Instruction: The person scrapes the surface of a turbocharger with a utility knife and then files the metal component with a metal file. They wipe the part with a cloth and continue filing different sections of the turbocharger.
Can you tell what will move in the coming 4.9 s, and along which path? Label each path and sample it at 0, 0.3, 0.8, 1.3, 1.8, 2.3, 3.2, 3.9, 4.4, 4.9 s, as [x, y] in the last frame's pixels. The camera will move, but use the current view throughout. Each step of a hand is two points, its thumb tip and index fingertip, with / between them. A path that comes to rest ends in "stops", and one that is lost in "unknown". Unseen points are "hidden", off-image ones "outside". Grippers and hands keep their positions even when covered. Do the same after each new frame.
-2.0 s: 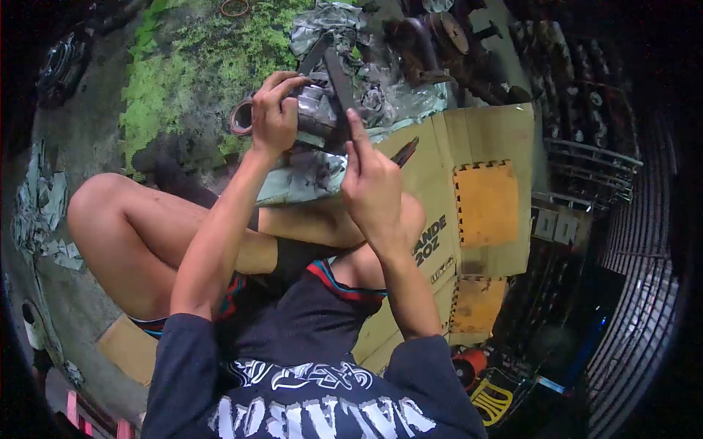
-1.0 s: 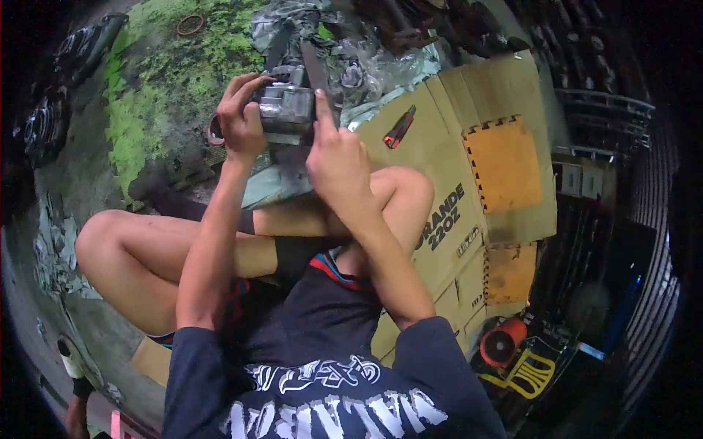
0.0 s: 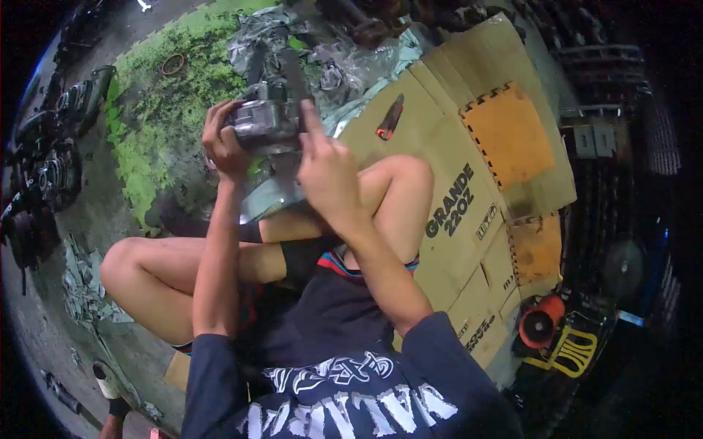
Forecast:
flat metal file: [300, 92] [304, 103] [315, 120] [310, 105] [308, 97] [332, 110] [305, 119] [302, 111] [291, 105] [286, 118]
left hand: [230, 125]/[238, 103] [233, 125]/[239, 103] [233, 127]/[240, 104] [233, 126]/[238, 104] [232, 126]/[239, 104] [230, 120]/[237, 100] [224, 116]/[233, 96] stops
right hand: [303, 139]/[311, 99] [313, 154]/[311, 118] [326, 154]/[321, 129] [319, 133]/[317, 113] [316, 131]/[321, 98] [337, 153]/[344, 127] [306, 169]/[314, 133] [300, 158]/[309, 123] [279, 157]/[292, 122] [274, 171]/[287, 135]

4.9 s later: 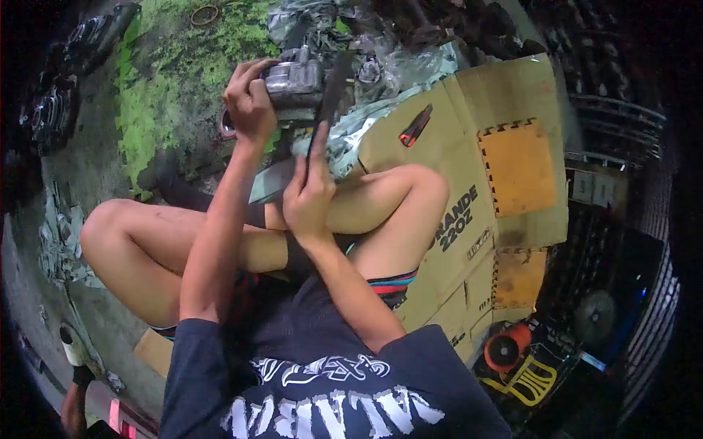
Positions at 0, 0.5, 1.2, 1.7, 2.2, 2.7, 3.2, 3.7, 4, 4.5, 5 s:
flat metal file: [328, 103] [359, 134] [385, 119] [393, 117] [323, 144] [316, 112] [304, 98] [290, 96] [318, 97] [301, 101] [303, 98]
right hand: [302, 156]/[326, 122] [399, 156]/[396, 134] [435, 120]/[432, 120] [429, 149]/[428, 142] [359, 170]/[359, 156] [398, 136]/[352, 114] [354, 113]/[343, 90] [348, 103]/[345, 89] [379, 99]/[367, 80] [361, 103]/[351, 84] [348, 103]/[345, 89]

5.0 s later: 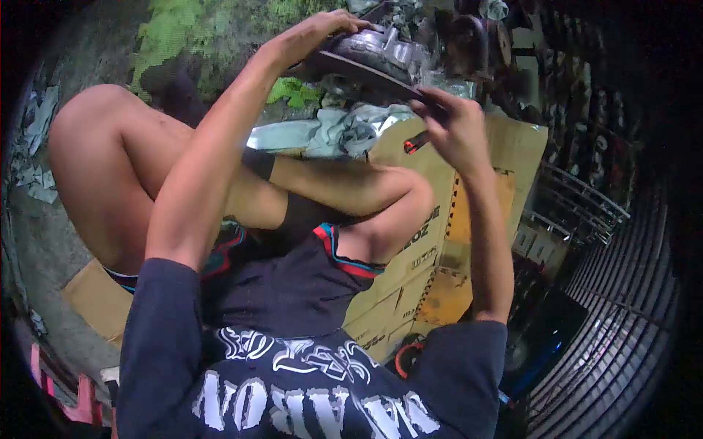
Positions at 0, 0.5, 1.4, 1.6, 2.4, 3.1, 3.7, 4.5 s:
flat metal file: [377, 77] [475, 121] [377, 65] [381, 66] [384, 66] [413, 83] [461, 101] [399, 75]
left hand: [347, 29]/[369, 29] [322, 1]/[361, 19] [336, 8]/[353, 14] [338, 9]/[353, 21] [335, 9]/[362, 24] [340, 15]/[357, 19] [336, 13]/[358, 23] [343, 18]/[360, 23]
right hand: [417, 103]/[418, 91] [460, 170]/[476, 150] [373, 128]/[385, 77] [394, 136]/[397, 86] [421, 92]/[434, 101] [447, 100]/[448, 105] [473, 142]/[472, 131] [408, 145]/[413, 99]

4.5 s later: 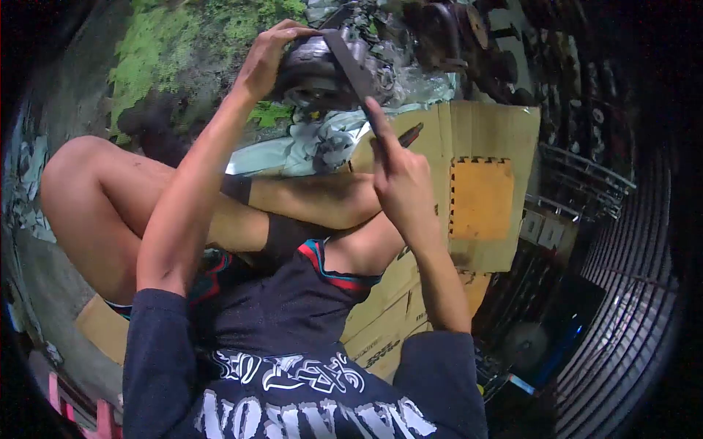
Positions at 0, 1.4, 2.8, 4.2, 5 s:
flat metal file: [356, 79] [389, 110] [400, 125] [318, 85] [376, 123]
metal turbocharger: [320, 75] [328, 69] [323, 69] [275, 91] [252, 95]
left hand: [289, 32]/[313, 33] [298, 35]/[312, 33] [252, 33]/[258, 35] [221, 100]/[256, 27] [265, 31]/[273, 28]
right hand: [378, 150]/[374, 101] [387, 156]/[392, 130] [408, 177]/[412, 159] [317, 129]/[308, 124] [390, 174]/[394, 148]

